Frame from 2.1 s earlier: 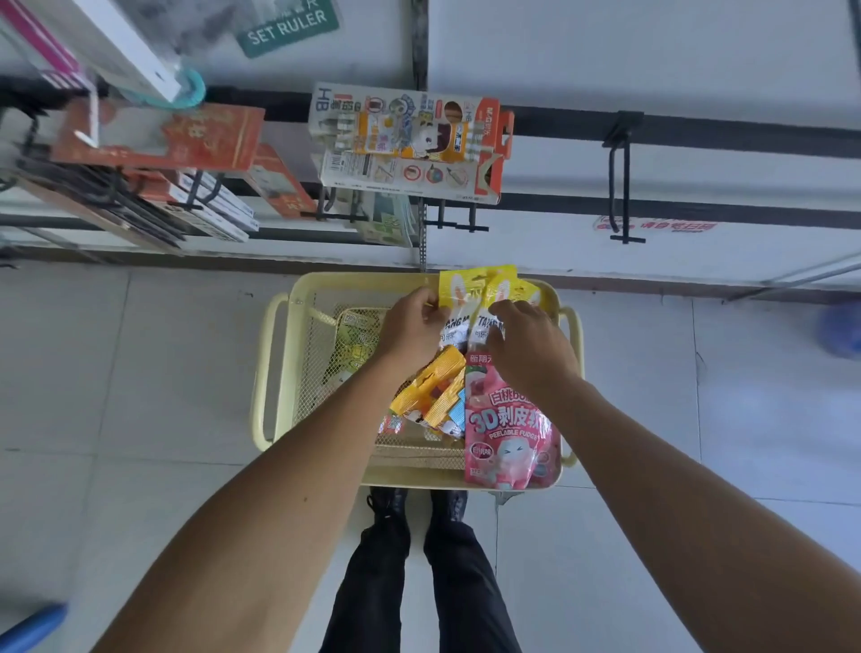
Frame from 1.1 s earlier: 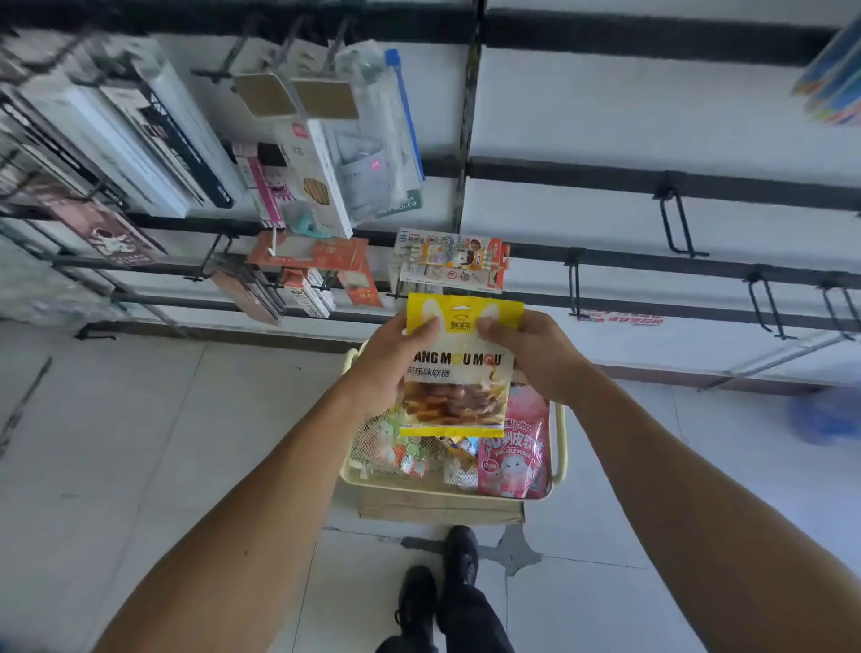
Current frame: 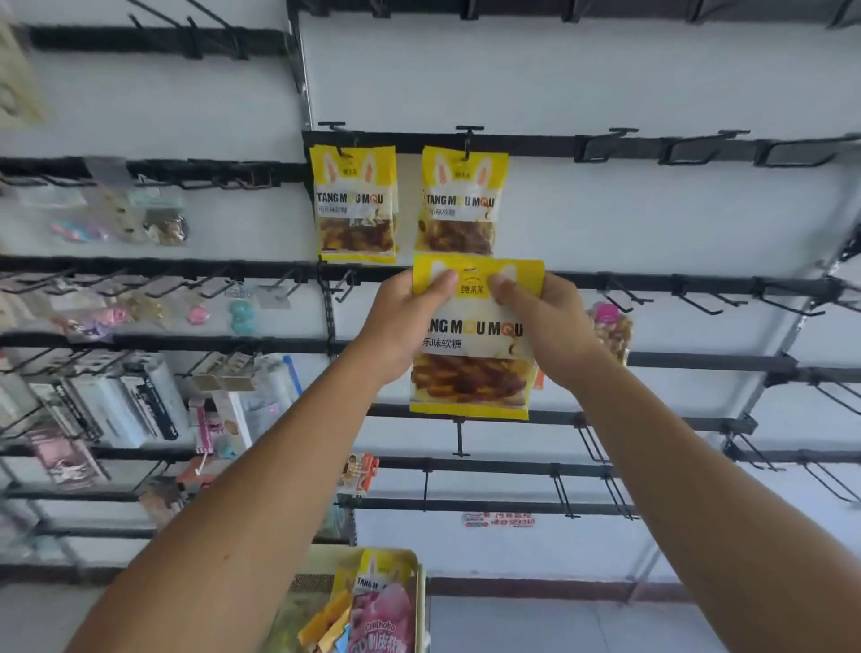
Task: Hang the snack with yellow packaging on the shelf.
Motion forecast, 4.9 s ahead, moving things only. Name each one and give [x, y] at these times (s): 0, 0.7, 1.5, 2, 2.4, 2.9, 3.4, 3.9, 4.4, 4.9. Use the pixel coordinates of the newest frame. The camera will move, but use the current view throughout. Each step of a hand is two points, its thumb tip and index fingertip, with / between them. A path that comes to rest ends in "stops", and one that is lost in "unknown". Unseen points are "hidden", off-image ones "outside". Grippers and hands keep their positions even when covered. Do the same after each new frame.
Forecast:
yellow gummy candy bag: [474, 337] [473, 233] [472, 202] [467, 209] stops
left hand: [453, 275]/[464, 294] [458, 165]/[458, 185] [455, 143]/[450, 165] [455, 152]/[456, 170] [442, 160]/[430, 163] [433, 183]/[414, 161] [443, 261]/[432, 237] [380, 415]/[368, 385] [299, 521]/[296, 503] [333, 571]/[330, 567]
right hand: [496, 279]/[487, 289] [490, 171]/[495, 192] [486, 147]/[489, 163] [482, 157]/[484, 175] [489, 161]/[508, 163] [489, 179]/[514, 162] [472, 259]/[478, 229] [421, 407]/[427, 378] [339, 518]/[350, 491] [359, 573]/[368, 557]

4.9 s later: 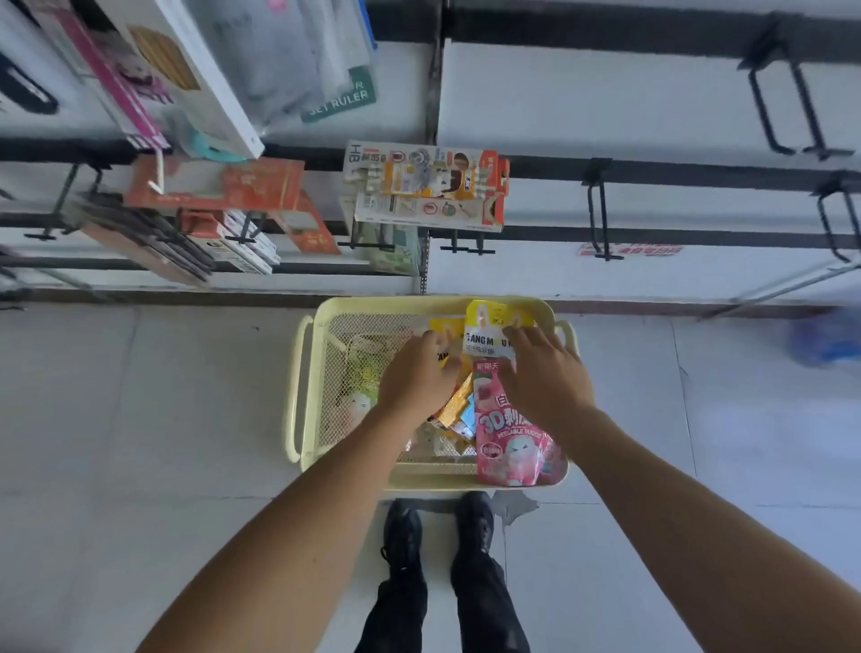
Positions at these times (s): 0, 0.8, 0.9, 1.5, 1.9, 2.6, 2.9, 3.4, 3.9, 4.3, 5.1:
yellow gummy candy bag: [494, 338] [474, 340] [458, 334] [431, 314] [488, 322] hidden hidden hidden hidden hidden hidden
left hand: [457, 353]/[445, 341] [454, 339]/[452, 343] [437, 341]/[442, 336] [407, 318]/[412, 295] [427, 315]/[457, 264] unknown
right hand: [503, 358]/[507, 331] [525, 343]/[524, 330] [526, 341]/[523, 325] [496, 325]/[500, 269] [551, 266]/[530, 267] unknown

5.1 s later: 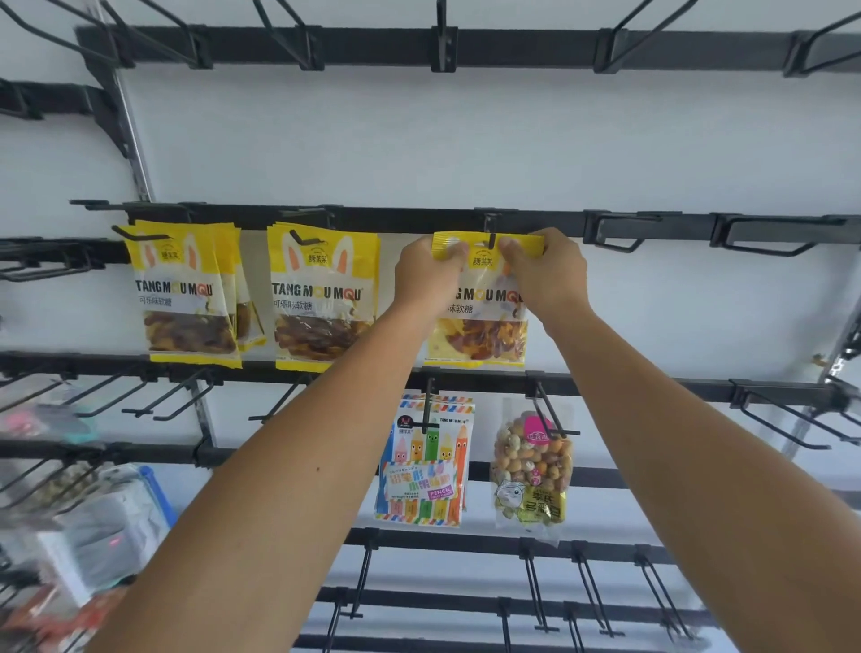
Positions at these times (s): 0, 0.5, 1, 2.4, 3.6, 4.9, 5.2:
left hand: [462, 237]/[462, 256] [455, 238]/[457, 255] [453, 254]/[432, 244] outside outside outside [68, 614]/[66, 644]
right hand: [508, 232]/[520, 244] [503, 236]/[501, 234] [526, 251]/[539, 222] outside/[194, 629] outside outside [107, 630]/outside

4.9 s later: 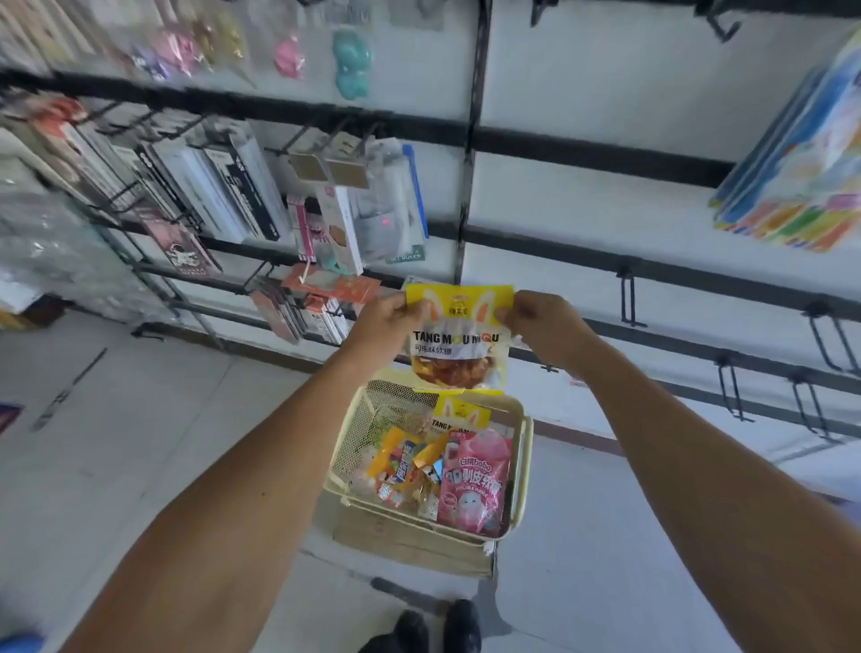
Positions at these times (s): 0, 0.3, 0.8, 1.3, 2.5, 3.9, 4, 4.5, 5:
yellow gummy candy bag: [457, 338] [521, 316] outside outside outside outside outside stops
left hand: [428, 307]/[437, 317] [494, 225]/[495, 255] outside unknown
right hand: [497, 313]/[506, 328] [555, 244]/[555, 264] outside unknown

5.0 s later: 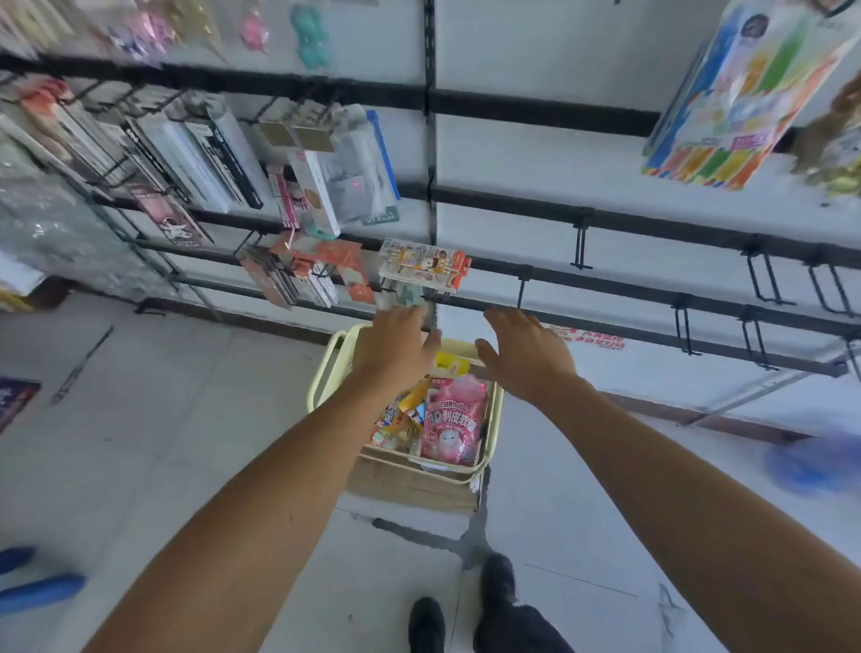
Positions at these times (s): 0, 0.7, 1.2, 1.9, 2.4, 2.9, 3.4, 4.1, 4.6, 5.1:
yellow gummy candy bag: [449, 369] [449, 369] [438, 380] [423, 348] [473, 300] outside outside outside outside outside
left hand: [437, 329]/[421, 312] [422, 358]/[415, 352] [430, 368]/[425, 370] [414, 331]/[408, 340] [472, 251]/[470, 260] outside unknown
right hand: [480, 338]/[488, 311] [456, 350]/[467, 351] [454, 375]/[467, 382] [444, 347]/[452, 352] [494, 263]/[485, 269] outside unknown

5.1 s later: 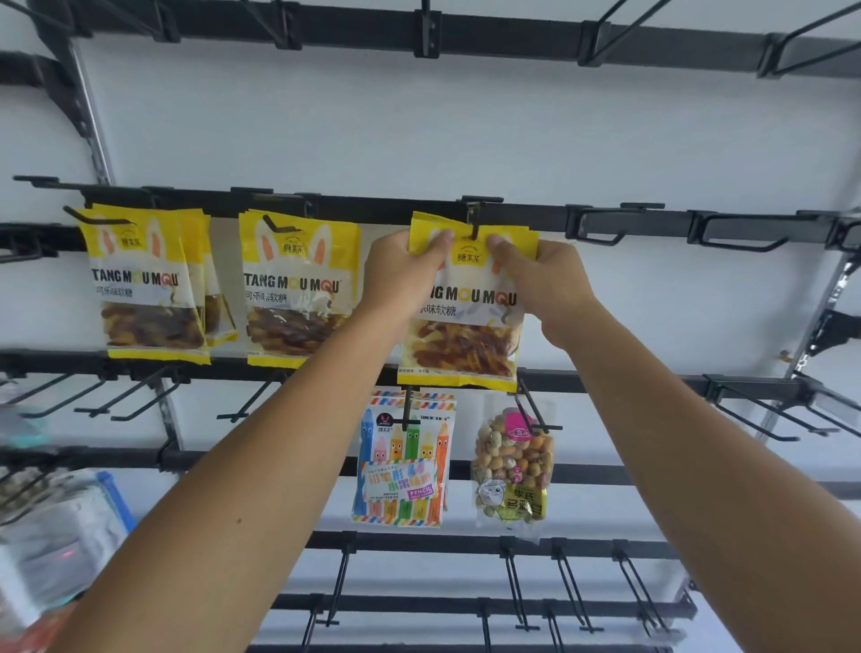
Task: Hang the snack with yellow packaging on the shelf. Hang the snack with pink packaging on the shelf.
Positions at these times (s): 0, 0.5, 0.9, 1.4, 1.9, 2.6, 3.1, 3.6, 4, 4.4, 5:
left hand: [447, 224]/[448, 251] [434, 242]/[415, 244] [423, 267]/[408, 241] [422, 403]/[410, 363] outside/[120, 635] outside outside outside outside outside outside/[145, 613]
right hand: [491, 233]/[494, 267] [512, 238]/[524, 237] [509, 262]/[532, 237] [471, 399]/[476, 354] outside/[207, 623] outside outside outside outside outside [220, 615]/[212, 616]

